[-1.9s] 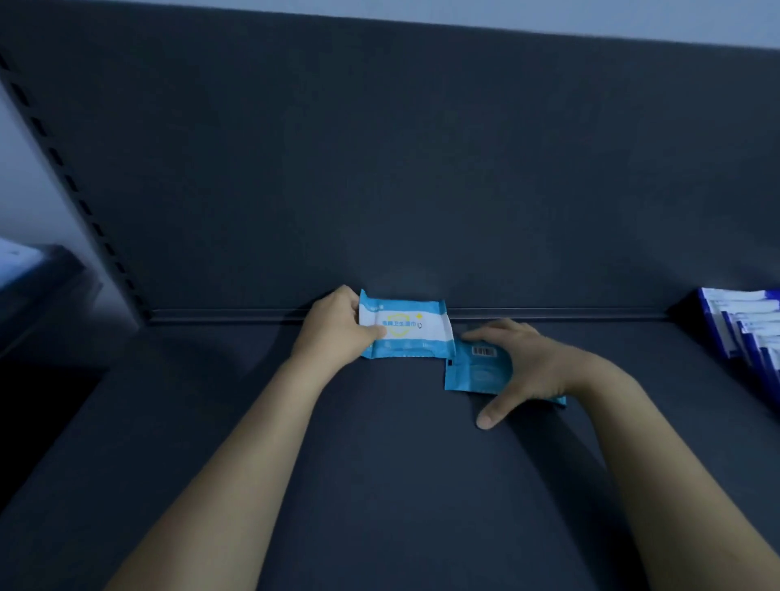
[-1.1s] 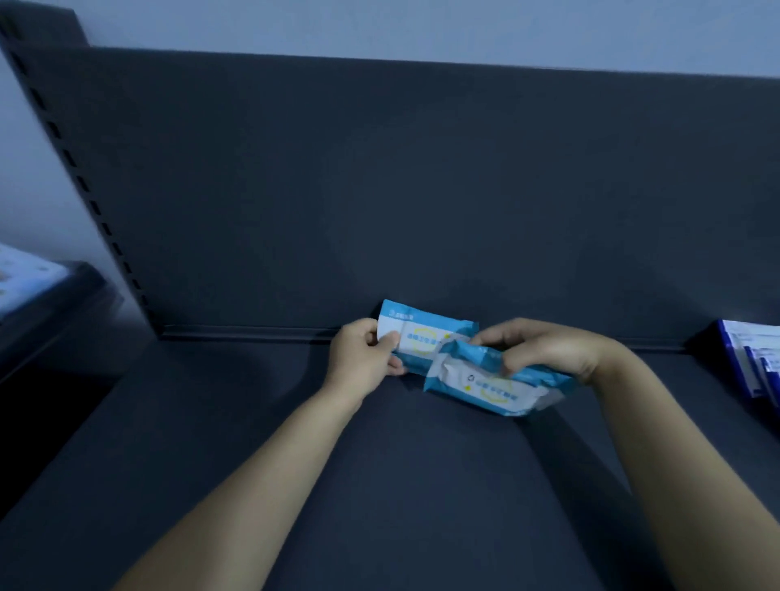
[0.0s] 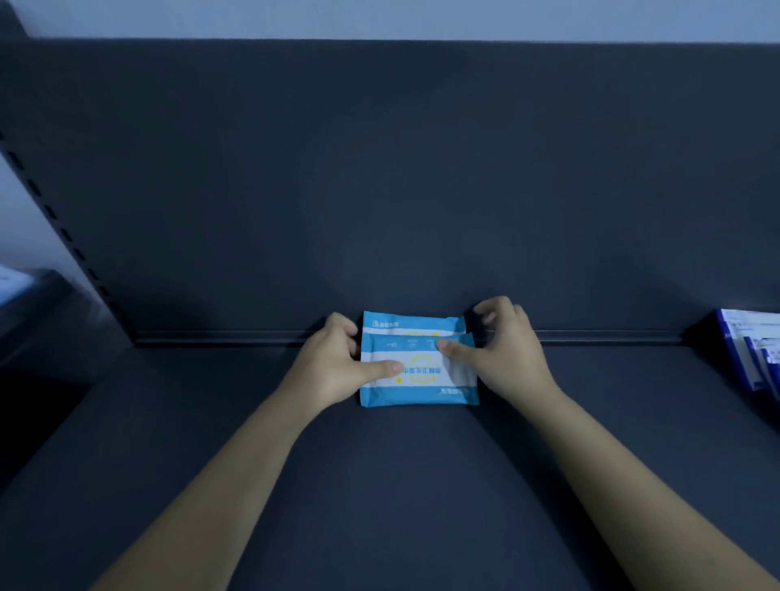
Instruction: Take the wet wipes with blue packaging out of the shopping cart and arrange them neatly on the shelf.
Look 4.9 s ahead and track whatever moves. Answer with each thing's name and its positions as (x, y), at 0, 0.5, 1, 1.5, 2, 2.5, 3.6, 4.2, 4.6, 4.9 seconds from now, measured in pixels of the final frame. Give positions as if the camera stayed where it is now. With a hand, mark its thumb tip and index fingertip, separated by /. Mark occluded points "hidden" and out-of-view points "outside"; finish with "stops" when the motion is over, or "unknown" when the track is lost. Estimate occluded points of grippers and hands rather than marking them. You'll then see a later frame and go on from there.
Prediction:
blue wet wipes pack: (419, 370) (422, 366) (424, 353) (419, 374) (451, 375) stops
left hand: (400, 365)/(363, 338) (399, 381)/(382, 366) (403, 346)/(406, 338) (407, 357)/(391, 330) (491, 368)/(445, 309) unknown
right hand: (439, 342)/(471, 313) (411, 369)/(440, 354) (438, 339)/(445, 321) (435, 373)/(427, 335) (546, 330)/(529, 271) unknown

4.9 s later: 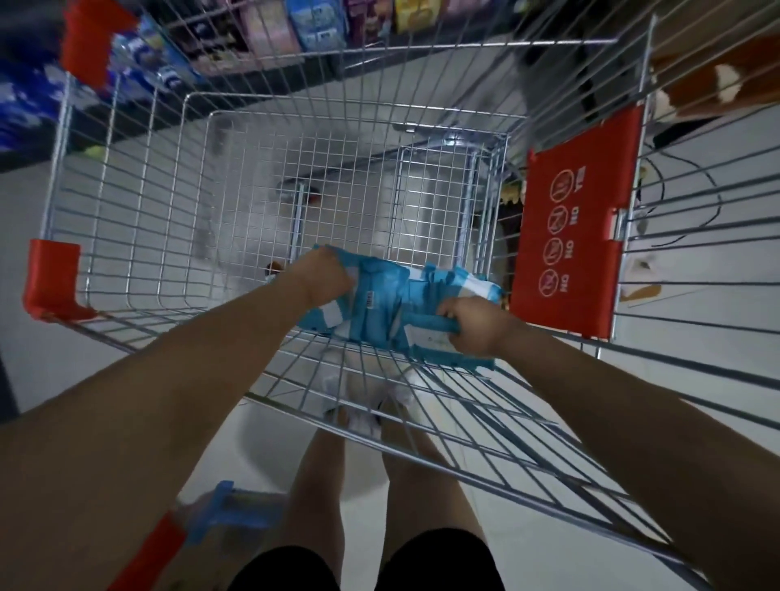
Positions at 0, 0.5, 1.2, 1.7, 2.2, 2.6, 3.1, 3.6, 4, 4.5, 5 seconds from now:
blue wet wipes pack: (334, 299) outside hidden hidden hidden hidden hidden hidden hidden hidden hidden
blue wet wipes pack: (439, 339) outside hidden hidden hidden hidden hidden hidden hidden hidden hidden
left hand: (322, 296)/(328, 285) outside unknown
right hand: (454, 333)/(437, 316) (41, 183)/(33, 142) unknown

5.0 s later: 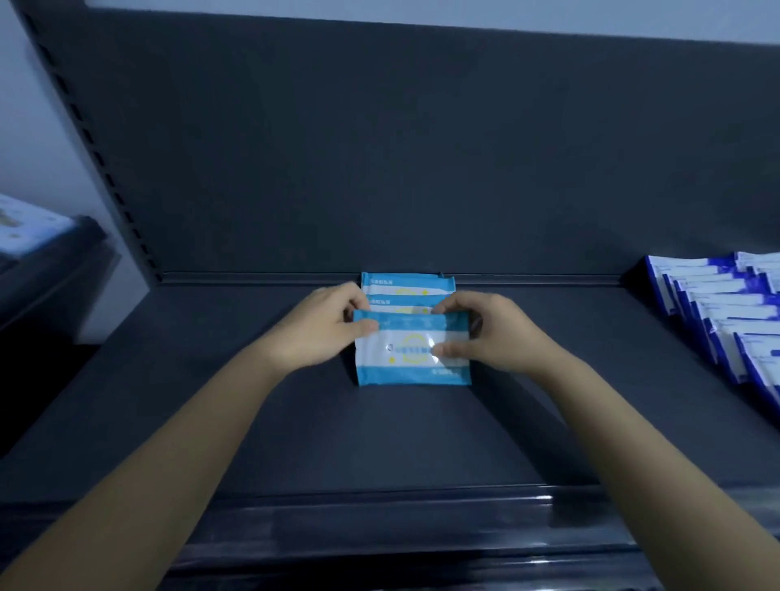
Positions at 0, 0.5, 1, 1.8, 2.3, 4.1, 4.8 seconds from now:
blue wet wipes pack: (412, 349) (397, 276) (409, 349) (412, 341) (388, 344) stops
left hand: (376, 322)/(365, 318) (370, 283)/(372, 283) (402, 350)/(407, 303) (406, 338)/(393, 309) (616, 389)/(571, 348) unknown
right hand: (431, 351)/(435, 318) (423, 313)/(434, 288) (426, 314)/(426, 282) (430, 324)/(434, 293) (723, 408)/(721, 335) unknown

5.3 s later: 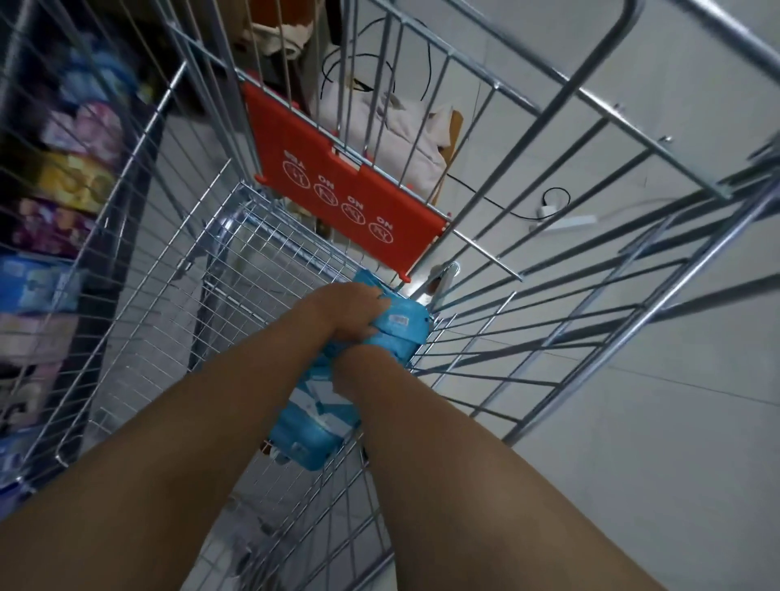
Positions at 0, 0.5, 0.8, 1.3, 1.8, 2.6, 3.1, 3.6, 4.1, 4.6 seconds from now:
blue wet wipes pack: (392, 314) outside hidden hidden hidden hidden hidden hidden hidden hidden
blue wet wipes pack: (324, 378) (63, 384) hidden hidden hidden hidden hidden hidden hidden hidden
left hand: (382, 322)/(388, 298) outside unknown
right hand: (339, 362)/(343, 351) (37, 372)/(81, 365) unknown

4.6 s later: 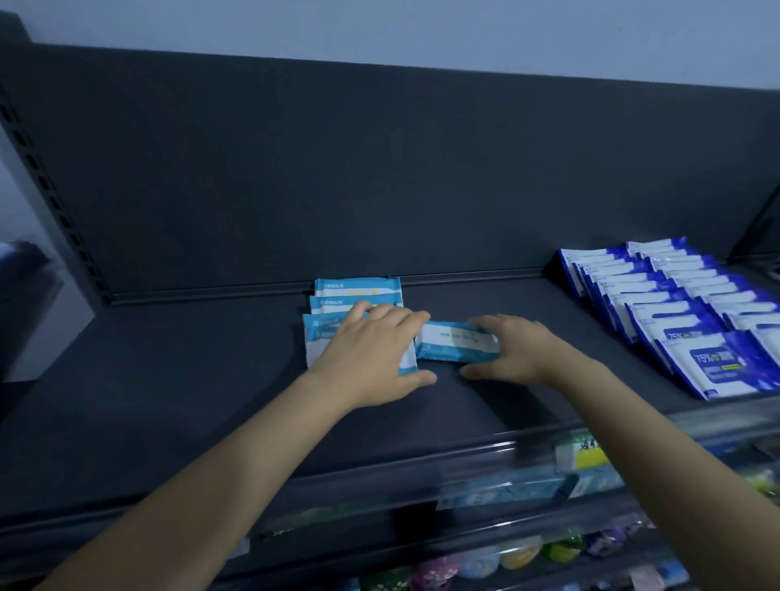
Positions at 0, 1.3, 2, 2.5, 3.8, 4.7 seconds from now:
blue wet wipes pack: (457, 342) (370, 370) (369, 358) stops
left hand: (442, 369)/(433, 303) (357, 402)/(343, 321) (475, 374)/(435, 315) outside outside outside
right hand: (459, 367)/(465, 320) (381, 374)/(380, 341) (521, 373)/(531, 325) unknown

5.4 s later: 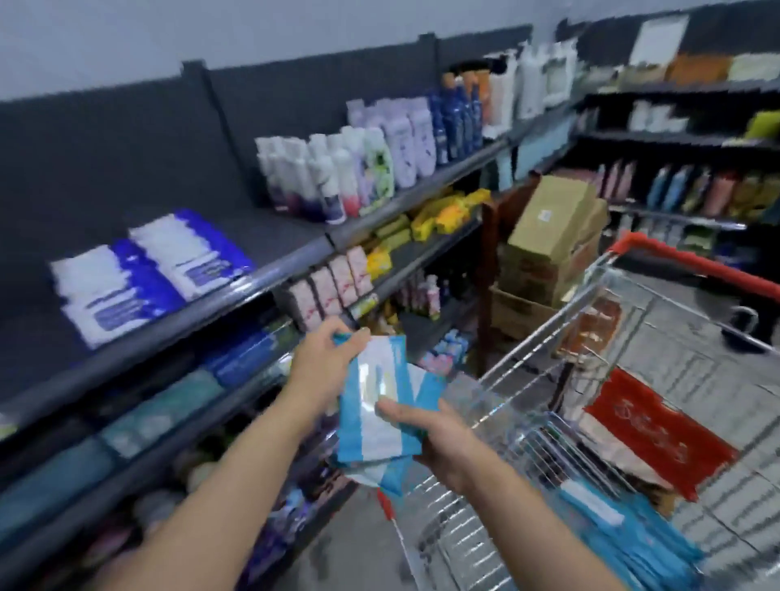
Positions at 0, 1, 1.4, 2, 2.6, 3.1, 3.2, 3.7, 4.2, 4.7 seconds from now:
blue wet wipes pack: (375, 397) outside outside outside outside outside outside hidden hidden hidden
blue wet wipes pack: (420, 396) outside outside outside outside outside outside hidden hidden hidden
left hand: (371, 330)/(352, 349) outside outside outside outside outside outside (405, 550)/(405, 453) (581, 498)/(583, 451) (583, 483)/(586, 474)
right hand: (375, 417)/(368, 401) outside outside outside outside outside outside (447, 568)/(482, 512) (624, 550)/(649, 511) (602, 557)/(626, 557)

